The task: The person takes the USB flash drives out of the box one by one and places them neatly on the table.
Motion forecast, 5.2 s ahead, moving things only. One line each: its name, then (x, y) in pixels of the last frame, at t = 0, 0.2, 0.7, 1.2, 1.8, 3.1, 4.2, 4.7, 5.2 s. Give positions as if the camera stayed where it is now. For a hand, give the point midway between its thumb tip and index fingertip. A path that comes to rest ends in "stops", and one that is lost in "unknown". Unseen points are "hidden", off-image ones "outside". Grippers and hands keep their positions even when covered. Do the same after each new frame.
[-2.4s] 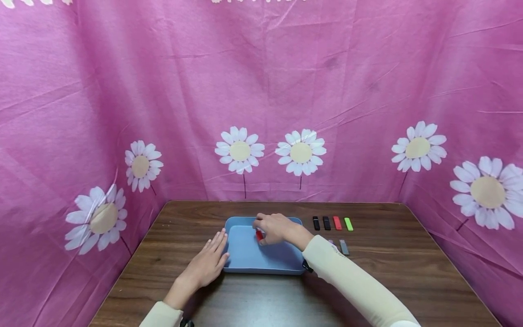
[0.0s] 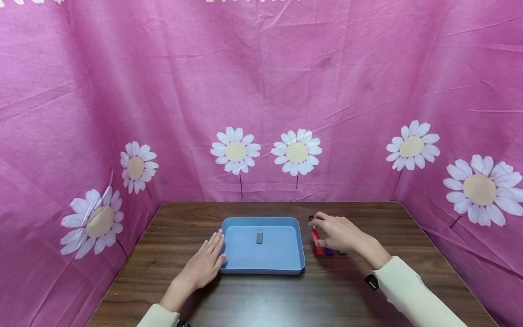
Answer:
red USB flash drive: (315, 234) (320, 236) (333, 238) (344, 240) (350, 243) (353, 246) stops
right hand: (319, 237) (324, 238) (338, 240) (348, 243) (355, 246) (358, 250) (357, 247) (345, 244) (325, 238)

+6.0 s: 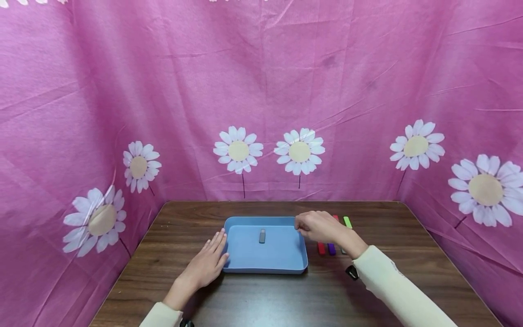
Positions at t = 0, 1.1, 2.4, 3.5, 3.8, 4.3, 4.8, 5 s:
gray USB flash drive: (262, 236) (262, 236) (261, 236) (261, 235) (261, 235) (268, 235) (278, 231) (282, 231)
right hand: (304, 234) (277, 229) (265, 237) (264, 241) (266, 241) (271, 240) (281, 235) (286, 236)

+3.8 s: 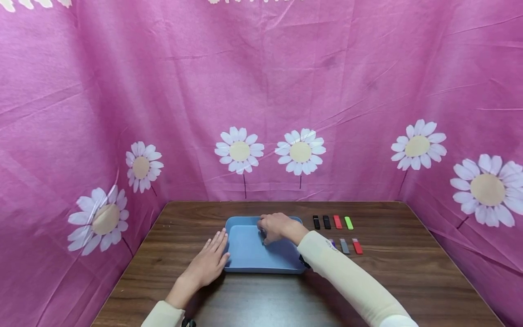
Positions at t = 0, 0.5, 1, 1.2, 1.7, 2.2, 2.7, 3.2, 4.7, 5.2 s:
gray USB flash drive: (262, 234) (269, 235) (278, 231) (283, 231) (298, 230) (318, 230) (334, 234) (348, 237) (369, 247) (370, 247)
right hand: (266, 241) (272, 240) (282, 235) (287, 235) (302, 234) (324, 233) (340, 237) (355, 241) (377, 250) (377, 251)

